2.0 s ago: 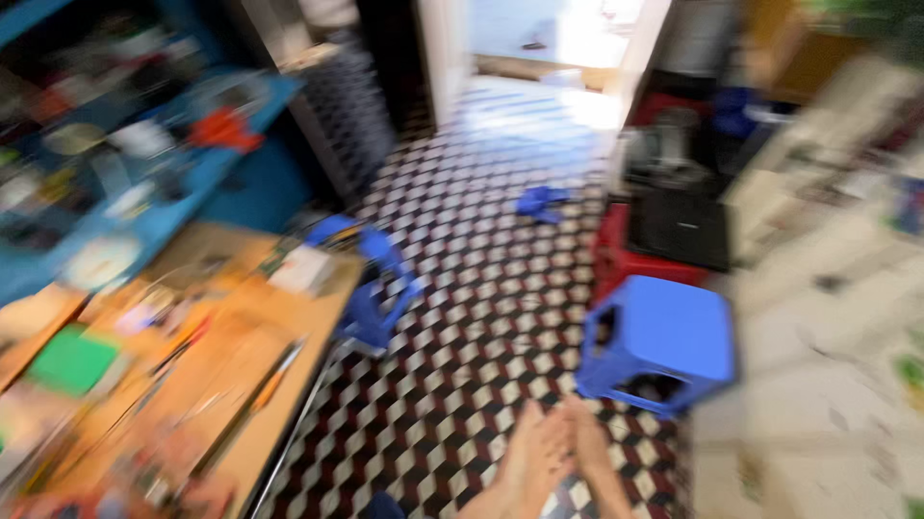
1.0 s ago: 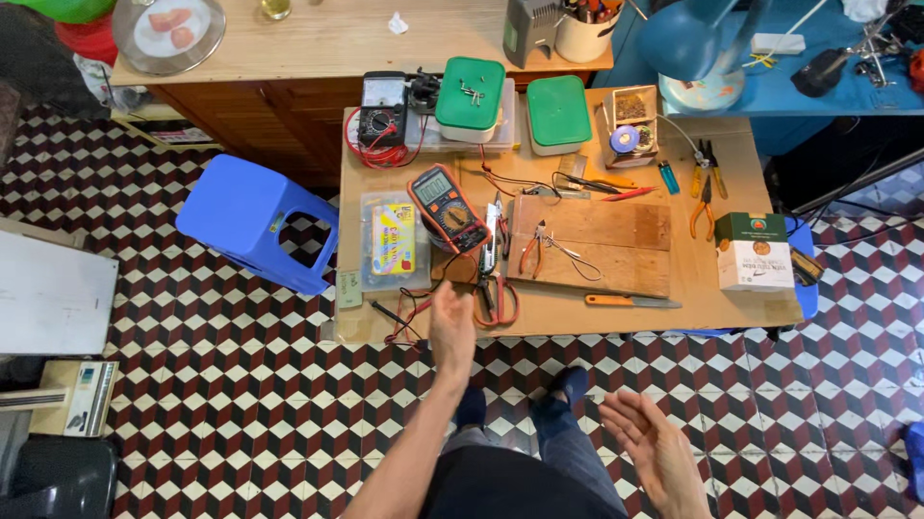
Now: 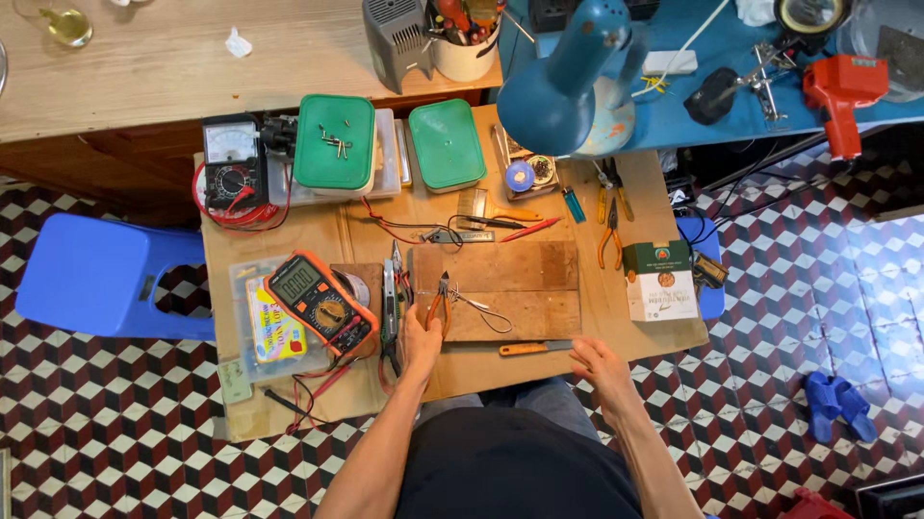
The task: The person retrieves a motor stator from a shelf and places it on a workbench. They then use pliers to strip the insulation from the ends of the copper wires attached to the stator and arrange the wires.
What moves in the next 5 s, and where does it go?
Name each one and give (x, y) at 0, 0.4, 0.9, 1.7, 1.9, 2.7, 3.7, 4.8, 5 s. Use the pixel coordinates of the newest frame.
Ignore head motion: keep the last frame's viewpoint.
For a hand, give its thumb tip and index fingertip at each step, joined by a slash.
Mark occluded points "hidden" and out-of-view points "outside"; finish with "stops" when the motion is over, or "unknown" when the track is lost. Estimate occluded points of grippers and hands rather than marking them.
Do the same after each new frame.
wooden board: (497, 290) (507, 285) (501, 285) (516, 267) stops
left hand: (437, 313)/(414, 301) (443, 314)/(414, 299) (442, 316)/(416, 309) (600, 260)/(596, 254) (630, 262)/(626, 282) outside outside outside outside
right hand: (581, 342)/(573, 338) (582, 291)/(597, 276) (568, 278)/(583, 261) (728, 274)/(720, 261) (785, 274)/(771, 262) outside outside outside outside

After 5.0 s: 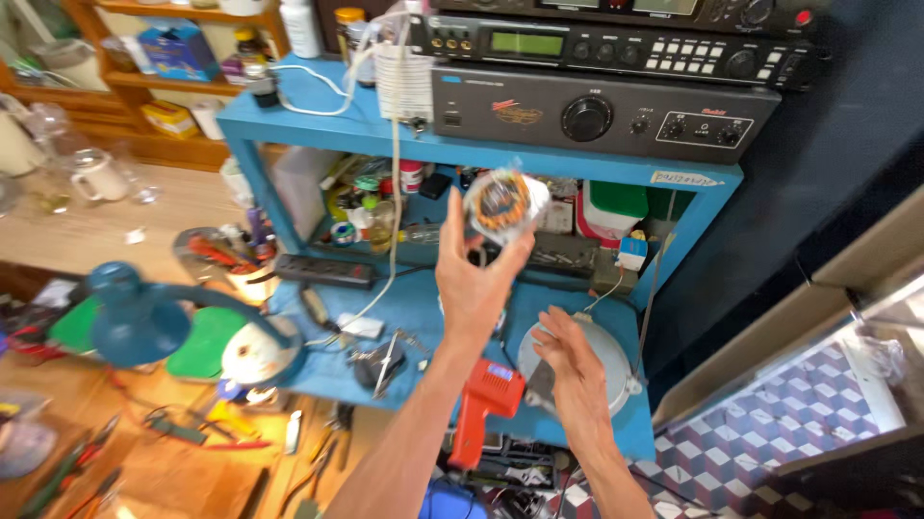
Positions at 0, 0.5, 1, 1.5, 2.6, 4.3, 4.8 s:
motor stator with copper windings: (500, 203) (242, 220) outside outside outside outside outside
plastic box with plain green lid: (209, 343) (209, 343) (209, 343) (209, 343) (209, 343) (253, 379) (202, 393)
orange digital multimeter: hidden outside outside outside outside (10, 488) (10, 488)
left hand: (525, 243)/(456, 190) outside outside outside outside outside outside
right hand: (553, 348)/(553, 313) (383, 496)/(355, 456) outside outside outside (237, 397)/(243, 403) (174, 425)/(184, 429)

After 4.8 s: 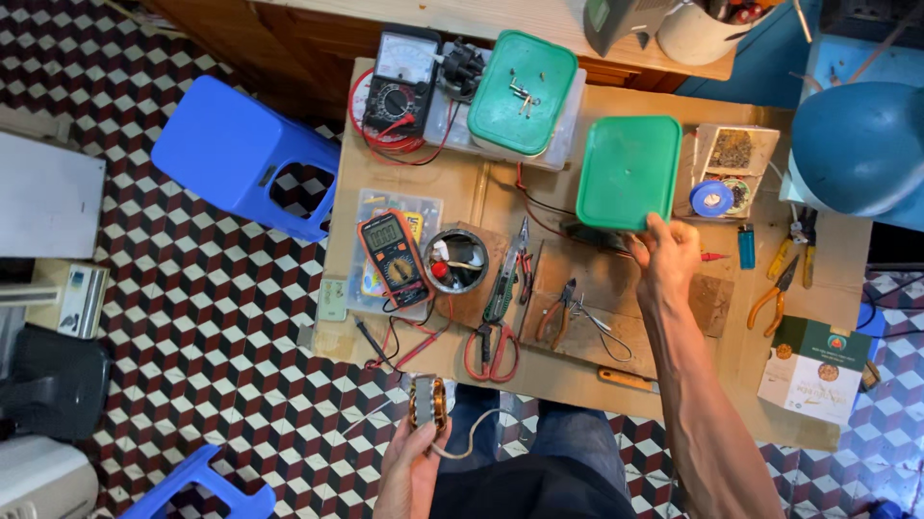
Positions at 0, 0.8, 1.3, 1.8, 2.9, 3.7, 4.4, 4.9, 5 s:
motor stator with copper windings: (427, 404) (437, 310) (464, 290) (448, 286) (730, 357) (742, 360) (729, 368) stops
plastic box with plain green lid: (630, 173) (450, 281) (464, 286) (449, 279) (728, 353) (741, 359) (733, 363) stops
blue desk lamp: (859, 147) (859, 147) (859, 147) (859, 147) (859, 147) (859, 147) outside (906, 201) outside
white wire sleeve: (367, 417) (408, 320) (468, 306) (447, 302) (754, 371) (774, 379) (786, 403) stops
left hand: (427, 424)/(427, 399) (458, 338)/(406, 287) (407, 286)/(372, 255) (415, 248)/(433, 256) (715, 344)/(698, 327) (727, 342)/(689, 319) outside outside outside
right hand: (652, 219)/(664, 226) (512, 279)/(518, 278) (530, 284)/(500, 280) (500, 281)/(493, 264) (792, 351)/(754, 334) (799, 363)/(756, 345) (907, 274)/outside (859, 258)/(870, 240) (877, 261)/(902, 224)

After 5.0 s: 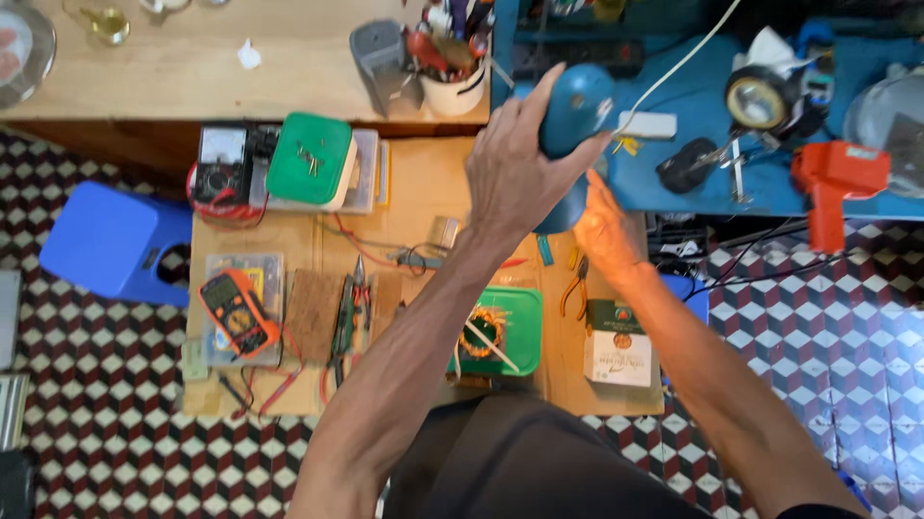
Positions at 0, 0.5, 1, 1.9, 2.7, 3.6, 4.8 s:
blue desk lamp: (566, 159) (560, 158) (533, 159) stops
orange-handled cutting pliers: (394, 325) (394, 325) (394, 325) (394, 325) (394, 325) (394, 325) (358, 306)
left hand: (605, 145)/(557, 66) (598, 151)/(544, 74) (423, 309)/(424, 299) (458, 318)/(454, 307) (467, 311)/(464, 300) (338, 378)/(358, 381) (358, 297)/(345, 285)
right hand: (579, 213)/(581, 180) (560, 210)/(563, 183) (532, 311)/(522, 313) (467, 328)/(472, 315) (560, 317)/(563, 304) (549, 319)/(552, 324) (462, 470)/(463, 453)

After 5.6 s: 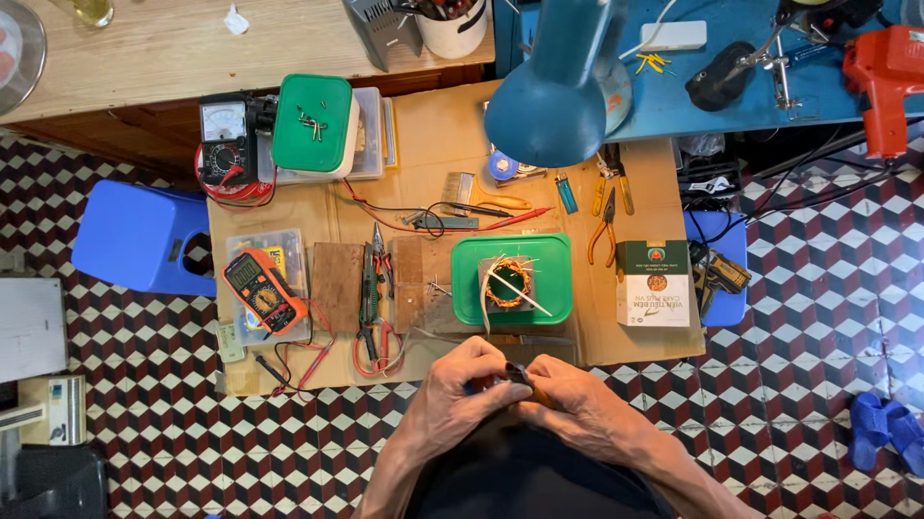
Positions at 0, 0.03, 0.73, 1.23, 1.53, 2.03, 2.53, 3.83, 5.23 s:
orange-handled cutting pliers: (528, 382) (536, 383) (618, 332) (569, 317) (566, 313) (532, 303) (527, 300) (560, 286) (523, 300)
white wire sleeve: (523, 296) (523, 296) (523, 296) (525, 278) (531, 279) (471, 252) (468, 248) (465, 238) (468, 239)
left hand: (519, 391)/(513, 379) (530, 388)/(524, 377) (624, 324)/(624, 323) (495, 272)/(483, 252) (506, 267)/(495, 254) (490, 256)/(492, 254) stops
right hand: (521, 410)/(526, 398) (532, 409)/(542, 398) (599, 354)/(603, 384) (565, 323)/(546, 326) (561, 310)/(548, 325) (528, 296)/(522, 322) (522, 291)/(518, 317) (553, 285)/(556, 324) (521, 293)/(515, 317)

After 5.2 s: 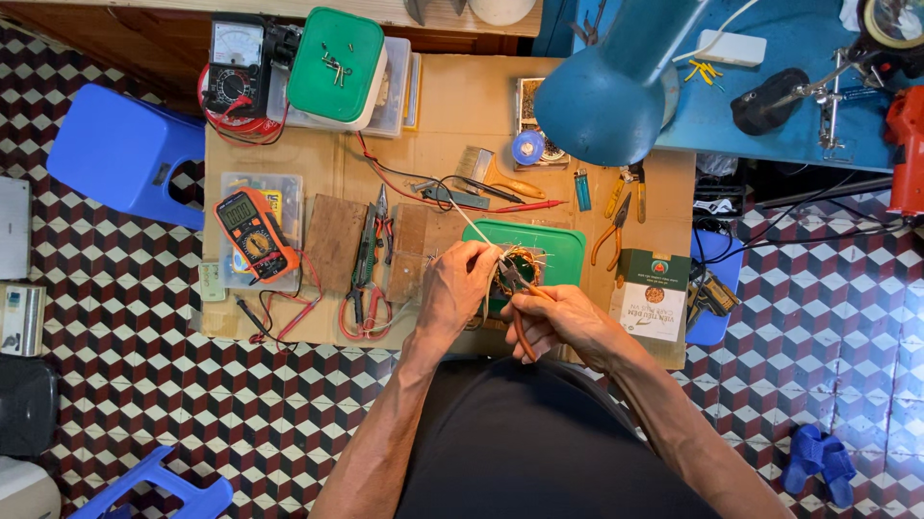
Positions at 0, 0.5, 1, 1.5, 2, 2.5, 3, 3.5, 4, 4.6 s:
orange-handled cutting pliers: (523, 300) (521, 295) (523, 295) (520, 293) (520, 296) (520, 292) (521, 286) (590, 276) (616, 293) (597, 280)
white wire sleeve: (475, 228) (473, 227) (475, 232) (472, 233) (466, 229) (475, 234) (466, 227) (460, 238) (412, 224) hidden
left hand: (494, 249)/(492, 250) (493, 250)/(491, 251) (492, 249)/(491, 250) (492, 251)/(492, 252) (491, 249)/(492, 251) (496, 250)/(494, 253) (490, 246)/(493, 250) (479, 246)/(481, 251) (432, 230)/(435, 231) (483, 301)/(473, 296)
right hand: (522, 294)/(512, 316) (523, 289)/(516, 314) (523, 285)/(520, 315) (525, 284)/(520, 316) (517, 297)/(513, 316) (517, 286)/(506, 312) (517, 280)/(516, 312) (573, 279)/(564, 295) (608, 298)/(601, 304) (601, 284)/(605, 277)

